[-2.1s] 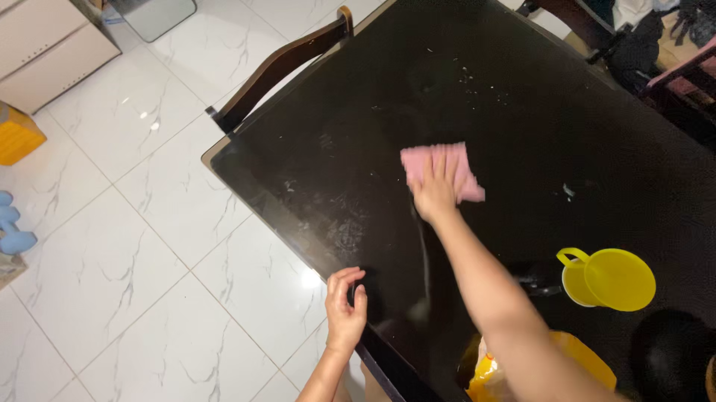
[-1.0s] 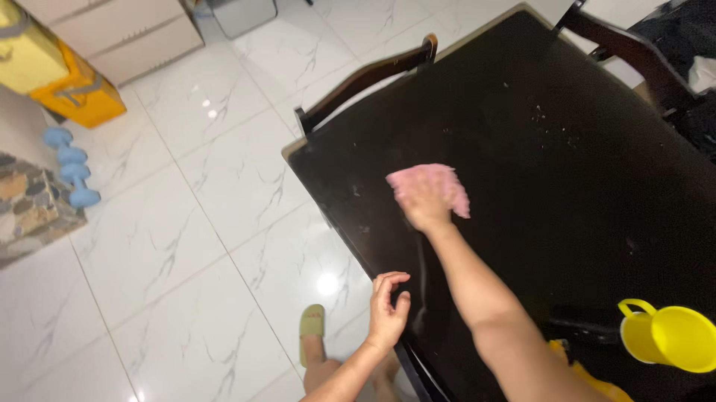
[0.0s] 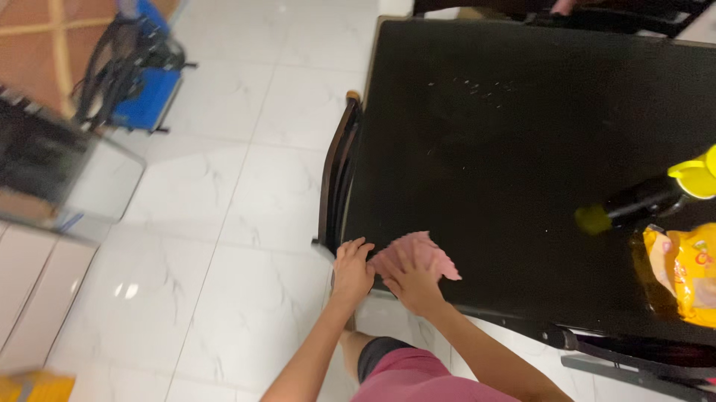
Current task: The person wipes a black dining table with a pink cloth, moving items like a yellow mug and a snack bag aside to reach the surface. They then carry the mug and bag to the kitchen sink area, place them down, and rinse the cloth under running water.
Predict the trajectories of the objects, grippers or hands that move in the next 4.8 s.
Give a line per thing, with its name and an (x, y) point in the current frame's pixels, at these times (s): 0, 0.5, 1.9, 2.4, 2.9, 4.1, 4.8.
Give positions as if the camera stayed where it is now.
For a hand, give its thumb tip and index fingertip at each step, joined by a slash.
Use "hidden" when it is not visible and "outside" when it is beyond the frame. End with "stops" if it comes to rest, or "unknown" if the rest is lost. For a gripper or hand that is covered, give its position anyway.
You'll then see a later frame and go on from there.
pink cloth: (416, 256) (405, 178) (499, 275) (490, 147) (447, 175) (355, 249) (395, 226)
left hand: (365, 266)/(370, 246) (331, 196)/(342, 182) (401, 128)/(416, 95) (403, 130)/(417, 96) (399, 125)/(416, 96) (383, 99)/(409, 97) (381, 90)/(412, 90)
right hand: (389, 273)/(388, 255) (377, 189)/(386, 167) (486, 240)/(517, 263) (494, 149)/(499, 138) (428, 178)/(449, 167) (367, 237)/(369, 253) (391, 220)/(411, 226)

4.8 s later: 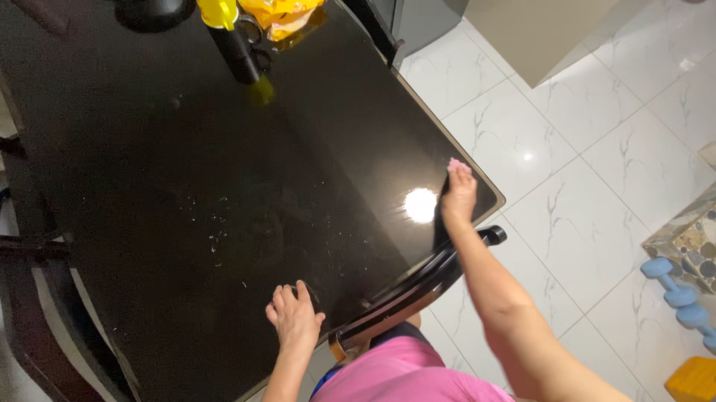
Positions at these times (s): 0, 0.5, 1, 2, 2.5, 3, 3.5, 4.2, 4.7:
pink cloth: (459, 169) (413, 185) (299, 215) (172, 286) (48, 320) (112, 233) (90, 169) (121, 150) (97, 215)
left hand: (321, 316)/(297, 280) (317, 314)/(293, 281) (306, 315)/(284, 288) outside outside outside outside (19, 211)/(34, 184) (31, 204)/(43, 184)
right hand: (454, 177)/(447, 157) (423, 207)/(402, 184) (318, 228)/(296, 213) (175, 291)/(160, 287) (69, 335)/(44, 326) (112, 242)/(100, 229) (101, 194)/(74, 165) (121, 163)/(113, 139) (100, 242)/(82, 217)

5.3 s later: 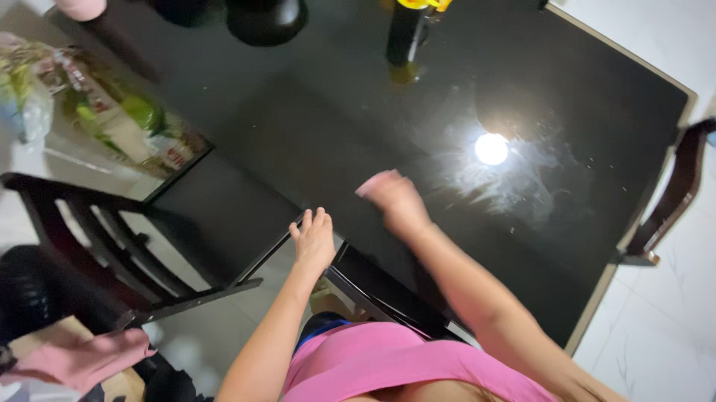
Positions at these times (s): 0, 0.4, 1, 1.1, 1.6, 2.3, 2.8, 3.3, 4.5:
pink cloth: (377, 183) (371, 160) (413, 118) (363, 137) (414, 114) (381, 79) (215, 103) (253, 59) outside
left hand: (322, 240)/(325, 215) (321, 237)/(323, 215) (310, 238)/(305, 215) (302, 228)/(297, 205) (241, 172)/(234, 149) (210, 161)/(209, 132) (205, 161)/(207, 132) (196, 158)/(202, 128) (129, 58)/(106, 43)
right hand: (388, 203)/(368, 195) (379, 181)/(368, 166) (398, 119)/(391, 114) (364, 152)/(358, 147) (410, 129)/(402, 113) (381, 85)/(371, 75) (223, 128)/(211, 109) (257, 73)/(249, 63) (160, 12)/outside

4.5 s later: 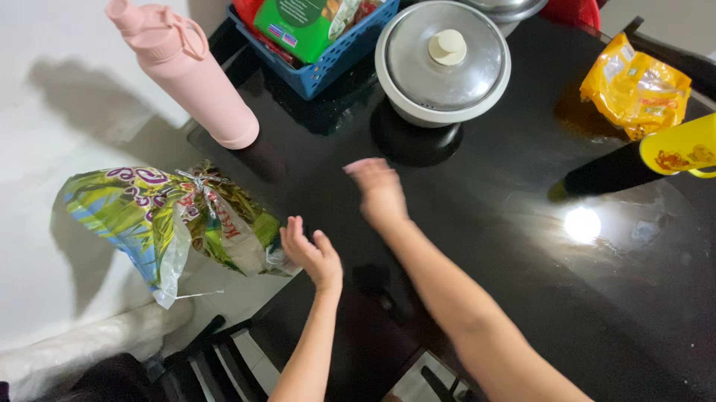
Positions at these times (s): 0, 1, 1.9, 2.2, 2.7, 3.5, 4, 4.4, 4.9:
pink cloth: (365, 168) (313, 118) (486, 167) (449, 165) (587, 191) (601, 180) (539, 251) outside (617, 350)
left hand: (318, 231)/(298, 218) (327, 224)/(298, 212) (333, 220)/(308, 206) (336, 223)/(316, 207) (340, 224)/(332, 212) (336, 226)/(330, 220) (344, 226)/(341, 216) (440, 333)/(439, 304) (457, 350)/(463, 312)
right hand: (370, 187)/(351, 171) (297, 147)/(299, 120) (463, 191)/(474, 163) (436, 189)/(443, 162) (558, 196)/(578, 181) (566, 192)/(602, 169) (543, 274)/(540, 248) outside (610, 370)/(598, 352)

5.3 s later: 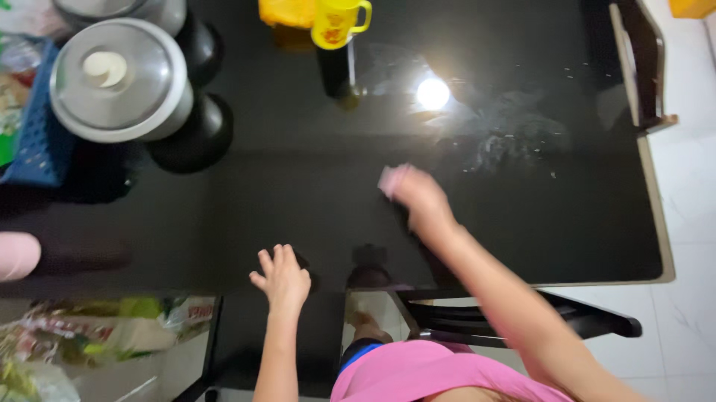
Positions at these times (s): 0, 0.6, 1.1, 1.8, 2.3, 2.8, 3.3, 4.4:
pink cloth: (395, 181) (464, 127) (503, 76) (472, 62) (349, 114) (304, 44) (305, 33) (451, 46)
yellow mug stacked on a black flask: (336, 22) (336, 22) (336, 22) (336, 22) (334, 11) (241, 92) (211, 107) (327, 24)
left hand: (295, 273)/(285, 247) (391, 240)/(358, 205) (392, 239)/(361, 206) (375, 151)/(342, 121) (352, 35)/(311, 13) (267, 109)/(210, 91) (245, 120)/(185, 104) (344, 42)/(300, 17)
right hand: (403, 197)/(394, 187) (464, 144)/(458, 135) (492, 88)/(487, 81) (467, 67)/(459, 67) (368, 137)/(343, 120) (319, 63)/(299, 47) (308, 49)/(295, 37) (454, 46)/(446, 48)

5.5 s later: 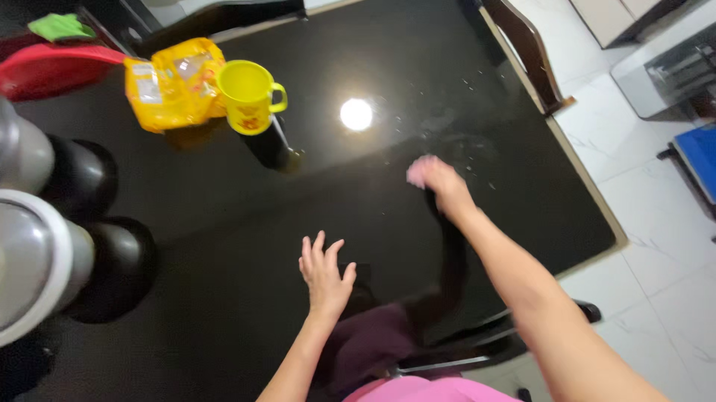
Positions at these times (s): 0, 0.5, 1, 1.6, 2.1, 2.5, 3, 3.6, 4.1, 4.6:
pink cloth: (423, 171) (387, 236) (455, 180) (490, 171) (503, 155) (572, 188) (498, 94) (515, 99) (574, 162) (556, 146)
left hand: (351, 267)/(336, 242) (389, 302)/(343, 271) (386, 296)/(344, 267) (389, 298)/(346, 269) (389, 296)/(349, 270) (499, 243)/(451, 230) (505, 227)/(457, 215) stops
right hand: (430, 185)/(415, 178) (390, 256)/(372, 240) (466, 195)/(451, 183) (497, 173)/(487, 177) (509, 172)/(494, 164) (578, 187)/(570, 186) (511, 103)/(495, 103) (518, 121)/(507, 115) (580, 170)/(573, 167) (560, 153)/(557, 131)

